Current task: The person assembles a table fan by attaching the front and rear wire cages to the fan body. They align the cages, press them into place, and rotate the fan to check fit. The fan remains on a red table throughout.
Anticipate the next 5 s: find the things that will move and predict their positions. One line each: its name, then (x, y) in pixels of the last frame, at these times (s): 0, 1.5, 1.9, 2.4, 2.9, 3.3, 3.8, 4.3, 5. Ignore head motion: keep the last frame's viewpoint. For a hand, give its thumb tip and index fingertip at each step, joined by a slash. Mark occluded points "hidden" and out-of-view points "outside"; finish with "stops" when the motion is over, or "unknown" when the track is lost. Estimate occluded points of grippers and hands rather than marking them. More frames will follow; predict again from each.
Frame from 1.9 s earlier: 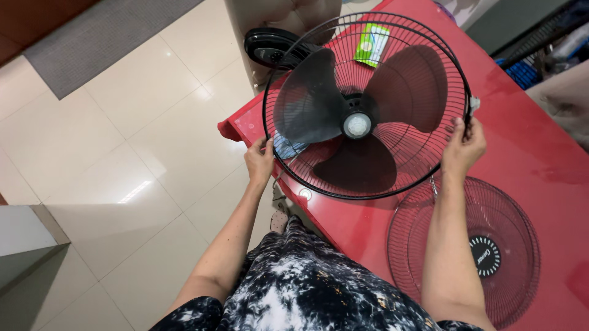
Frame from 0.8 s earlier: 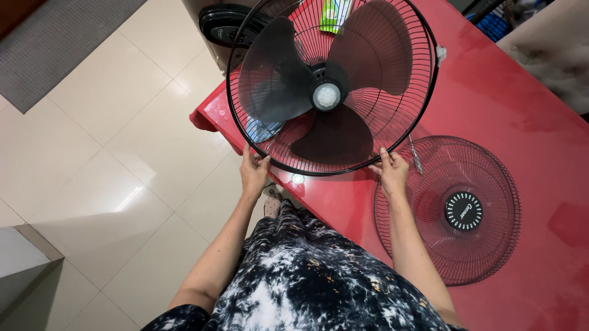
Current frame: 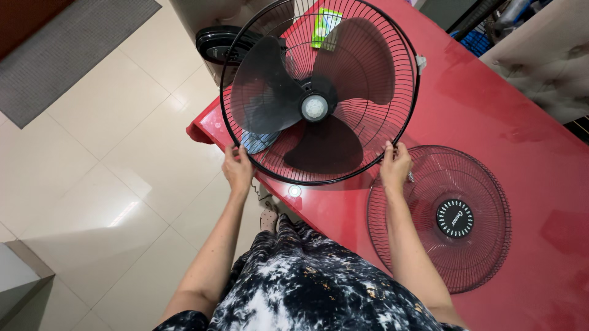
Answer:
left hand: (242, 145)/(235, 142) (220, 75)/(218, 79) (229, 36)/(227, 31) (254, 8)/outside outside outside outside outside (396, 67)/(440, 47)
right hand: (389, 142)/(386, 147) (412, 109)/(416, 103) (412, 108)/(417, 102) (410, 108)/(415, 103) (411, 107)/(414, 102) (411, 107)/(415, 102) (410, 106)/(415, 102) (409, 107)/(418, 100) (417, 111)/(424, 102)

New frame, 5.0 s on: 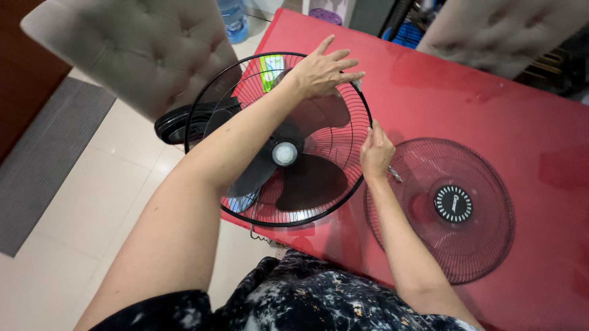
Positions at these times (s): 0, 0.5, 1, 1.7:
black table fan with rear cage and rim: (283, 147) (289, 148) (291, 146) (303, 149)
left hand: (336, 99)/(365, 72) (358, 83)/(360, 72) (355, 75)/(355, 64) (353, 64)/(358, 54)
right hand: (370, 129)/(374, 119) (378, 123)/(382, 114) (376, 164)/(371, 159) (380, 173)/(380, 167)

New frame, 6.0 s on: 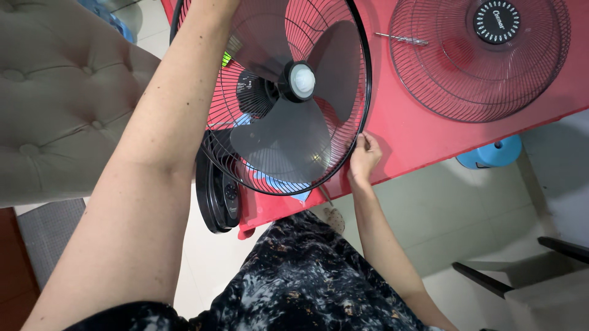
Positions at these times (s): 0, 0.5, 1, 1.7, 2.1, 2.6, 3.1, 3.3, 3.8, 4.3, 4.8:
black table fan with rear cage and rim: (281, 85) (278, 85) (274, 90) (274, 92) (274, 96) (271, 97) (272, 103) (270, 103) (271, 107) (268, 103) (266, 105)
right hand: (362, 134)/(360, 131) (370, 103)/(368, 113) (368, 95)/(369, 92) (374, 68)/(362, 75) (372, 66)/(363, 80) (365, 54)/(364, 49) (363, 26)/(352, 38) (355, 8)/(344, 16) (352, 6)/(343, 15) (347, 11)/(349, 3) outside

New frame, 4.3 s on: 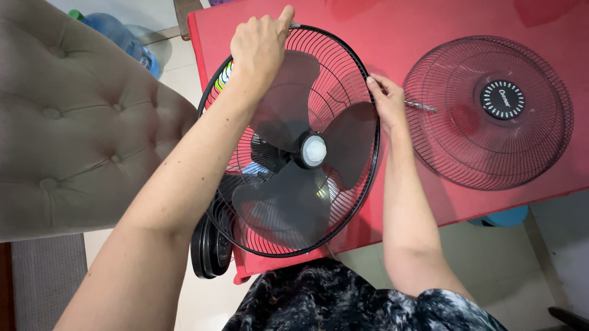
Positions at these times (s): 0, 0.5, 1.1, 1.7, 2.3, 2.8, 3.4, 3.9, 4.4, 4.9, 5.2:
black table fan with rear cage and rim: (295, 147) (296, 148) (295, 159) (277, 165) (283, 151) (282, 147) (278, 149) (275, 149) (273, 149) (264, 151) (259, 143)
left hand: (284, 29)/(282, 16) (285, 33)/(278, 6) (220, 111)/(205, 110) (167, 195)/(160, 187) (172, 195)/(162, 188) (192, 218)/(189, 215) (203, 231)/(196, 226) (206, 227)/(201, 225) (204, 232)/(192, 229) (212, 237)/(202, 233) (208, 229)/(196, 225)
right hand: (368, 79)/(369, 73) (320, 47)/(323, 17) (324, 52)/(320, 46) (314, 69)/(311, 65) (331, 70)/(328, 64) (337, 71)/(334, 66) (200, 125)/(182, 117) (183, 204)/(179, 204) (184, 212)/(169, 216) (233, 170)/(218, 162) (276, 150)/(265, 140)

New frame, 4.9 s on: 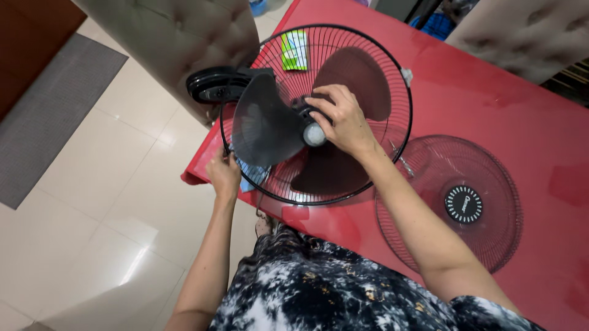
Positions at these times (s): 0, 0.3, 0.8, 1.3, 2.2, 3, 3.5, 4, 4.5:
black table fan with rear cage and rim: (314, 126) (315, 117) (324, 129) (324, 129) (324, 129) (324, 129) (324, 129) (335, 122) (336, 126)
front wire cage with logo badge: (456, 204) (456, 204) (456, 204) (473, 204) (516, 211) (327, 156) (335, 142) (332, 137) (334, 146)
left hand: (231, 153)/(226, 144) (233, 145)/(226, 135) (351, 167)/(347, 146) (450, 186)/(408, 158) (454, 201)/(397, 163) (260, 164)/(224, 157) (273, 146)/(238, 137) (269, 137)/(241, 129) (256, 147)/(235, 140)
right hand: (312, 115)/(309, 100) (348, 128)/(348, 114) (500, 187)/(522, 189) (543, 232)/(537, 251) outside (424, 140)/(423, 147) (431, 130)/(429, 136) (426, 130)/(425, 141) (434, 130)/(444, 126)

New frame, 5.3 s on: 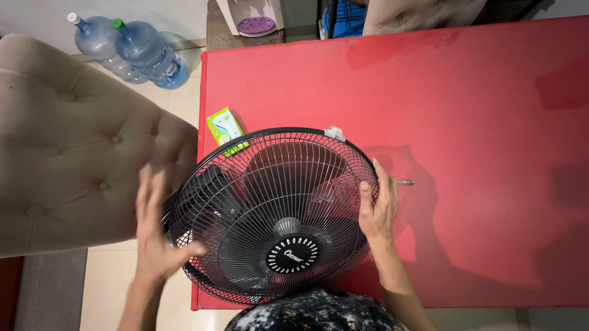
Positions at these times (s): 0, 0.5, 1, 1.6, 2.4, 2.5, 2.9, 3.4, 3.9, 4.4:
left hand: (211, 252)/(164, 175) (296, 191)/(316, 123) (262, 192)/(246, 144) (268, 203)/(252, 155) (260, 199)/(254, 147) (259, 200)/(250, 150) (261, 199)/(274, 135) (198, 218)/(143, 182) (211, 247)/(169, 234) (204, 250)/(166, 238)
right hand: (364, 182)/(376, 160) (360, 184)/(377, 163) (362, 188)/(377, 180) (370, 189)/(377, 181) (358, 191)/(374, 184) (359, 191)/(373, 185) (356, 187)/(361, 155) (348, 199)/(370, 159) (344, 193)/(368, 161) (338, 197)/(368, 166)

